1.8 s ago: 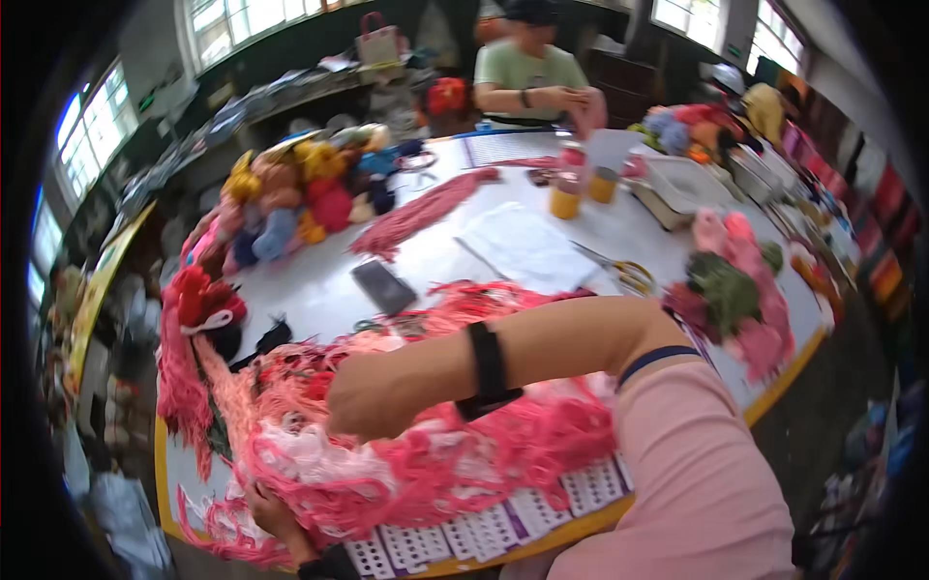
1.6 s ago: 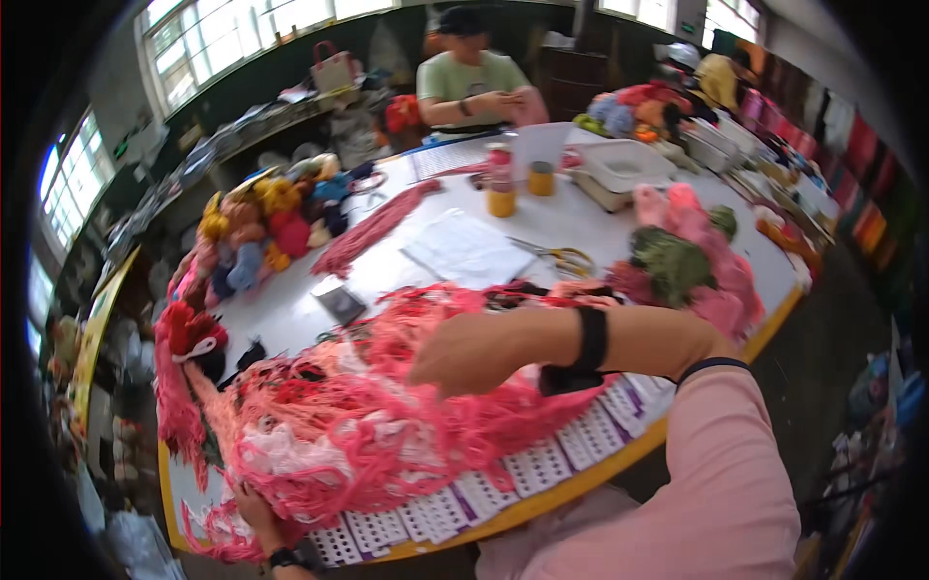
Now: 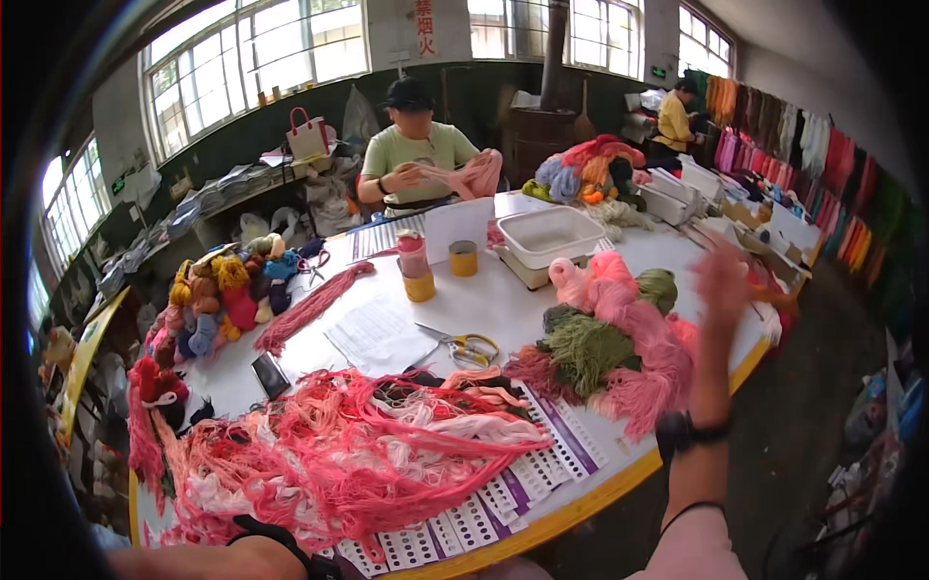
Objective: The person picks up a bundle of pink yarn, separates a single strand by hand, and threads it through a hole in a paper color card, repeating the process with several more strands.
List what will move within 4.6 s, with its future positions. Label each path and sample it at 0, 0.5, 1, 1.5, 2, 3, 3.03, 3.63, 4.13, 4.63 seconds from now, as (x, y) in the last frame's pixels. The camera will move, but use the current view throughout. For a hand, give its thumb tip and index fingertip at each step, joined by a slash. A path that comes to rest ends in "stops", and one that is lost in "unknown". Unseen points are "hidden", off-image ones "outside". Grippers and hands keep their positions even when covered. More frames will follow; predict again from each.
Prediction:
dusty pink yarn skein: (647, 336) (628, 306) (647, 467) outside outside hidden outside outside outside outside
right hand: (708, 285)/(706, 269) (628, 317)/(652, 295) (661, 479)/(674, 426) outside/(465, 575) outside/(318, 560) (241, 558)/(235, 551) (247, 551)/(242, 545) (231, 534)/(218, 532) (231, 557)/(222, 560) (259, 572)/(249, 569)

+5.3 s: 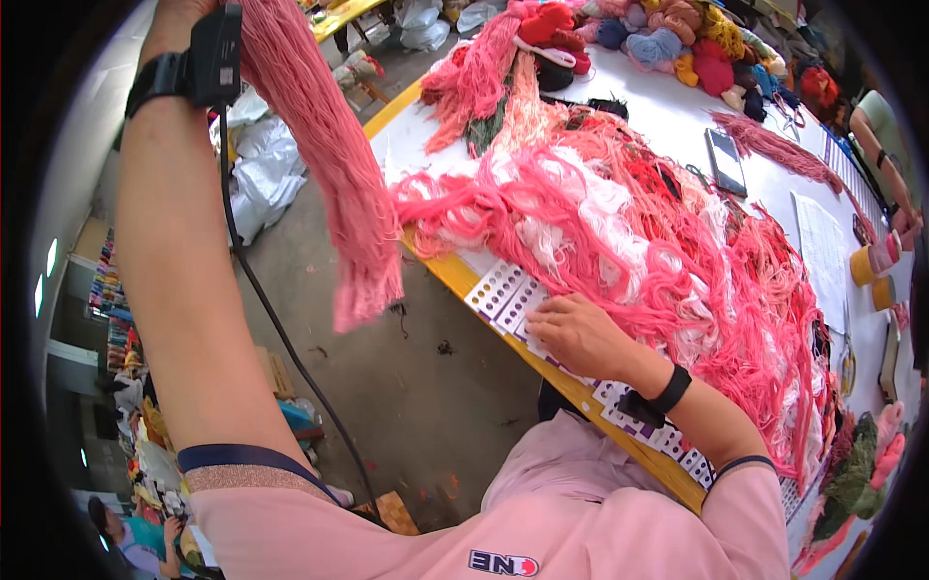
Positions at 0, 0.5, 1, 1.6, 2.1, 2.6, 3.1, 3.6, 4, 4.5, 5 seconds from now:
dusty pink yarn skein: (327, 145) (522, 210) (542, 218) (550, 218) (544, 216) (577, 215) (579, 219) (550, 217) (549, 217) (543, 217) (542, 220)
right hand: (550, 346)/(534, 328) (607, 249)/(604, 248) (589, 275)/(585, 273) (592, 283)/(590, 281) (589, 284)/(586, 285) (568, 269)/(570, 270) (562, 263)/(564, 262) (585, 290)/(581, 283) (589, 290)/(585, 281) (589, 285)/(586, 280) (602, 287)/(603, 294)

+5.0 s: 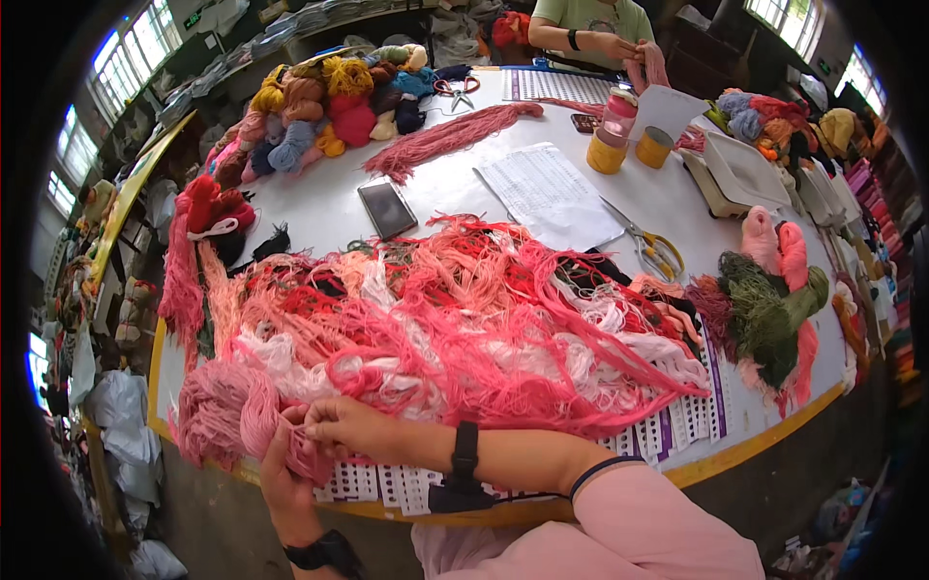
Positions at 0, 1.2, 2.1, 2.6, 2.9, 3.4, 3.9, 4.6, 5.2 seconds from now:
dusty pink yarn skein: (239, 413) (248, 427) (246, 443) (245, 449) (244, 449) (243, 445) (241, 444) (242, 445) (238, 438)
left hand: (277, 430)/(290, 412) (321, 432)/(326, 426) (323, 454)/(311, 431) (320, 461)/(301, 424) (319, 461)/(300, 423) (320, 455)/(303, 427) (309, 450)/(296, 424) (314, 458)/(301, 434) (292, 452)/(294, 439)
right hand: (305, 432)/(312, 436) (331, 420)/(336, 423) (337, 451)/(341, 453) (339, 438)/(340, 446) (338, 436)/(341, 444) (334, 445)/(339, 448) (327, 456)/(330, 455) (329, 456)/(331, 457) (333, 441)/(332, 440)

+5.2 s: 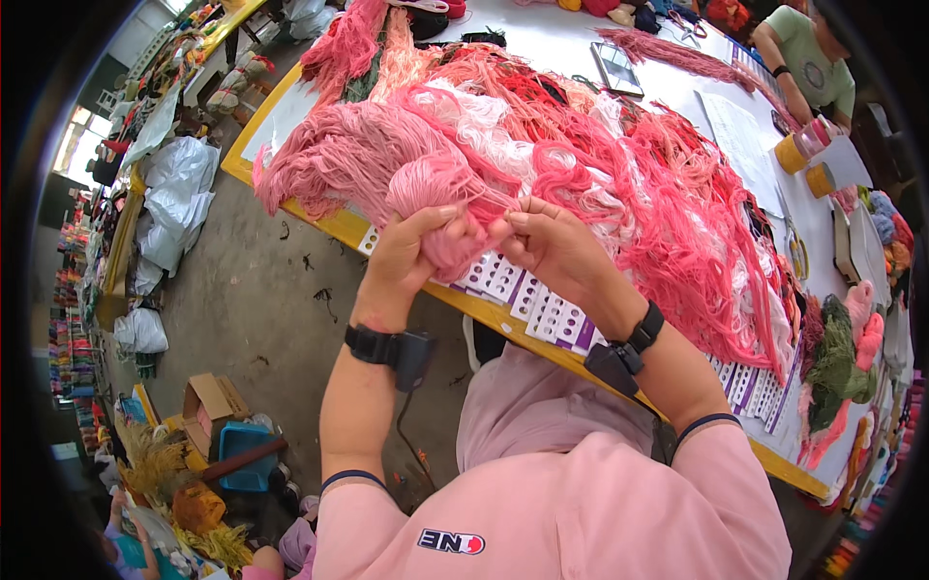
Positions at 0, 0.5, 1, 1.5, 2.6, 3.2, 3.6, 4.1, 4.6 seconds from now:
dusty pink yarn skein: (385, 164) (319, 140) (318, 152) (317, 163) (316, 148) (319, 141) (273, 100) (340, 138) (333, 133)
thin pink yarn strands: (501, 203) (531, 68) (798, 161) (526, 208) (525, 206) (389, 208) (332, 144) hidden hidden
left hand: (449, 207)/(457, 195) (235, 92)/(261, 77) unknown
right hand: (515, 215)/(515, 213) (601, 70)/(584, 78) (826, 149)/(819, 151) (408, 217)/(417, 221) (407, 217)/(421, 219) (415, 220)/(421, 235) (412, 197)/(405, 196) (380, 193)/(385, 201) (379, 189)/(381, 197)

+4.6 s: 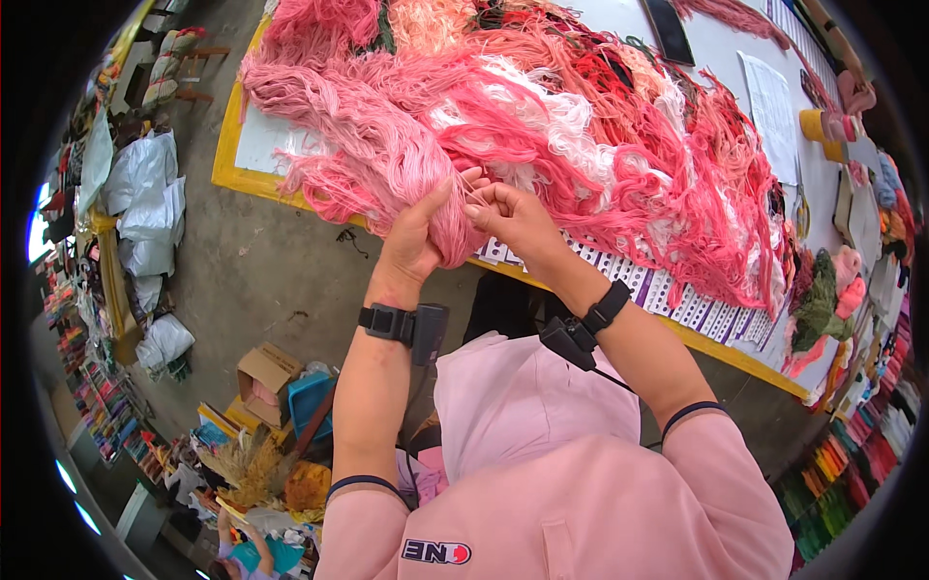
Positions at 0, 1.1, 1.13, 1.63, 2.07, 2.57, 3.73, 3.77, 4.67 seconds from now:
dusty pink yarn skein: (389, 148) (381, 143) (381, 142) (379, 142) (377, 143) (375, 144) (245, 162) (252, 160) (381, 150)
thin pink yarn strands: hidden hidden hidden hidden hidden (475, 192) (685, 177) (688, 182) (591, 222)
left hand: (446, 179)/(474, 170) (456, 205)/(458, 182) (455, 205)/(457, 183) (443, 184)/(463, 173) (459, 206)/(455, 178) (461, 213)/(460, 173) (128, 186)/(120, 178) (131, 173)/(118, 167) (481, 213)/(477, 203)
right hand: (470, 209)/(469, 211) (486, 204)/(485, 210) (485, 204)/(484, 209) (465, 216)/(467, 217) (474, 213)/(475, 215) (489, 200)/(484, 202) (827, 235)/(825, 239) (842, 256)/(840, 259) (500, 209)/(502, 208)

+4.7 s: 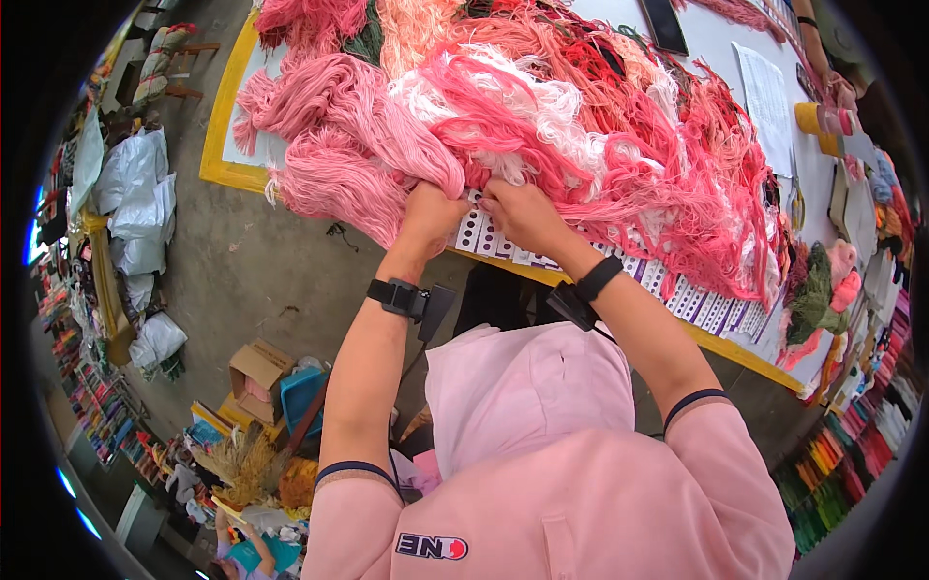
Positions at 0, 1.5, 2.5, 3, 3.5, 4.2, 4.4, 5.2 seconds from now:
dusty pink yarn skein: (366, 142) (330, 131) (383, 149) stops
thin pink yarn strands: (581, 212) (417, 158) hidden hidden hidden hidden hidden hidden
left hand: (468, 204)/(464, 194) (299, 103)/(300, 88) (458, 187)/(475, 178) (474, 203)/(474, 175) (475, 210)/(473, 179) (473, 216)/(467, 174) (468, 210)/(466, 171) (475, 221)/(473, 183)
right hand: (487, 200)/(489, 199) (497, 203)/(501, 207) (481, 207)/(482, 211) (493, 208)/(492, 213) (500, 202)/(494, 207) (495, 212)/(494, 219) (483, 219)/(483, 221) (491, 213)/(491, 222)

